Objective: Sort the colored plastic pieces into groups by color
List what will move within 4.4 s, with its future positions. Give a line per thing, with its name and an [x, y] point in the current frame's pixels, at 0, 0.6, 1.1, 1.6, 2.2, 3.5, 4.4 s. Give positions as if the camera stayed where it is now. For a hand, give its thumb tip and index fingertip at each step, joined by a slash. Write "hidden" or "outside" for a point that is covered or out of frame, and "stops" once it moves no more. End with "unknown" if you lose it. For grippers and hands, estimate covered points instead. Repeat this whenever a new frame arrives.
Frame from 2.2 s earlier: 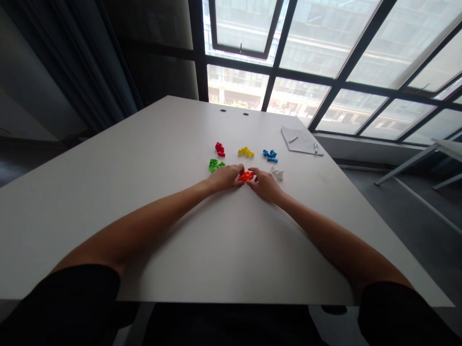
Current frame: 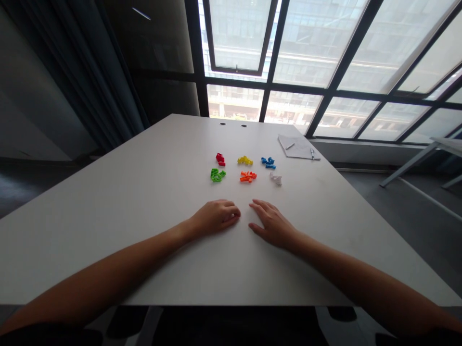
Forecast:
left hand: [238, 217]/[239, 219] [240, 229]/[244, 200] [236, 234]/[240, 204] unknown
right hand: [251, 225]/[248, 206] [246, 232]/[247, 196] [243, 235]/[245, 202] [243, 235]/[245, 202] unknown

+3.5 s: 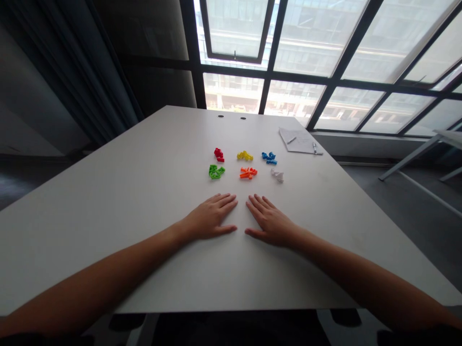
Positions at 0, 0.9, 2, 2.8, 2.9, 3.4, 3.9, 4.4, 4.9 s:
orange plastic pieces: [248, 173] [248, 173] [248, 173] [248, 173] [248, 173] [248, 173] [248, 173] [245, 195] [243, 199]
blue plastic pieces: [269, 158] [269, 158] [269, 158] [269, 158] [269, 158] [266, 157] [251, 162] [251, 181] [248, 189]
pile of mixed-color plastic pieces: hidden hidden hidden hidden hidden hidden [247, 166] [240, 187] [238, 192]
bunch of white plastic pieces: [277, 176] [277, 176] [277, 176] [277, 176] [277, 176] [277, 176] [266, 181] [262, 196] [259, 201]
left hand: [236, 230]/[239, 202] [232, 215]/[220, 223] [215, 195]/[202, 202] [199, 169]/[196, 164] [199, 166]/[198, 161] [220, 148]/[219, 144] [246, 152]/[250, 154] [244, 164]/[247, 171] [228, 200]/[232, 171]
right hand: [243, 234]/[244, 204] [264, 204]/[267, 212] [291, 176]/[294, 185] [288, 174]/[288, 172] [287, 172]/[284, 168] [269, 150]/[269, 149] [250, 151]/[246, 156] [252, 168]/[248, 172] [252, 216]/[251, 179]

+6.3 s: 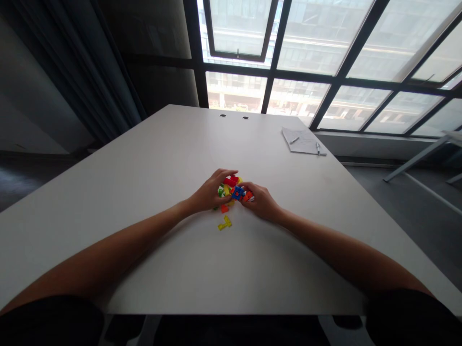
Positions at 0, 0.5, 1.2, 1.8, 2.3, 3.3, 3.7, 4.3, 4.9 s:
pile of mixed-color plastic pieces: [234, 191] [230, 191] [231, 197] [228, 206] [224, 207] [214, 195] [191, 178] [174, 167] [171, 165]
left hand: [234, 196]/[239, 173] [233, 189]/[234, 176] [230, 200]/[236, 188] [235, 188]/[236, 182] [217, 208]/[228, 187] [213, 212]/[217, 173] [189, 189]/[184, 154] [182, 182]/[166, 148] [197, 180]/[201, 171]
right hand: [240, 199]/[237, 187] [232, 187]/[233, 168] [234, 201]/[230, 180] [237, 187]/[235, 175] [244, 210]/[239, 178] [215, 216]/[214, 172] [191, 196]/[197, 160] [170, 175]/[181, 145] [248, 197]/[240, 187]

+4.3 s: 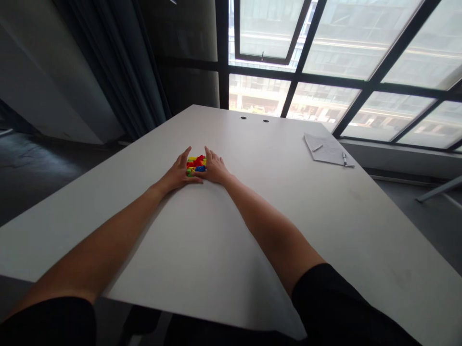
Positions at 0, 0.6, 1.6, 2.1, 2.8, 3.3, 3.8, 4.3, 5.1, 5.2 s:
left hand: [202, 181]/[191, 147] [218, 180]/[221, 172] [235, 178]/[228, 166] [244, 204]/[246, 202] [254, 214]/[255, 178] [253, 217]/[251, 190] [253, 218]/[251, 191] [252, 215]/[250, 191] [250, 210]/[250, 189] [246, 202]/[248, 186]
right hand: [192, 173]/[204, 145] [267, 203]/[259, 192] [315, 203]/[303, 201] [289, 206]/[280, 211] [266, 212]/[275, 179] [266, 218]/[271, 191] [266, 216]/[271, 191] [266, 214]/[269, 191] [271, 204]/[269, 193] [280, 196]/[275, 196]

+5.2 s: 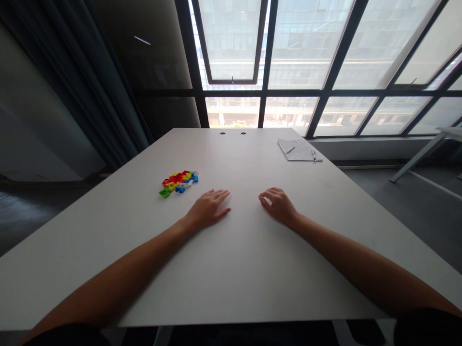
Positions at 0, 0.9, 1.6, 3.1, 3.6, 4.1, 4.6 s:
pile of mixed-color plastic pieces: [179, 183] [186, 182] [232, 216] stops
white plastic piece: hidden hidden [230, 177] [230, 177] [233, 203] [254, 176] [265, 191]
left hand: [230, 208]/[231, 194] [195, 172]/[197, 173] [246, 205]/[252, 205] [231, 197]/[236, 192] [230, 199]/[232, 198] [221, 196]/[226, 197] [223, 198]/[227, 200]
right hand: [260, 197]/[257, 199] [282, 188]/[279, 189] [282, 188]/[279, 188] [263, 202]/[253, 197] [241, 205]/[235, 203] [257, 176]/[256, 175] [268, 188]/[264, 189]

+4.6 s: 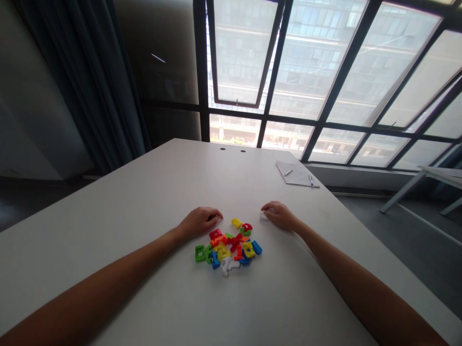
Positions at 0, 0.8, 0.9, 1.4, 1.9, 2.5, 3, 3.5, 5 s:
bunch of white plastic pieces: [230, 265] [225, 275] [225, 275] [230, 255] [264, 206] [262, 211] [264, 212] stops
blue plastic piece: [257, 247] [257, 247] [257, 247] [257, 247] [257, 247] [257, 247] [257, 247] [257, 247] [259, 190]
right hand: [266, 211]/[262, 212] [231, 273]/[224, 271] [228, 277]/[224, 272] [236, 256]/[234, 252] [267, 206]/[267, 205] [269, 207]/[263, 202] [261, 218]/[256, 210] [258, 264]/[249, 248] [260, 192]/[257, 191]

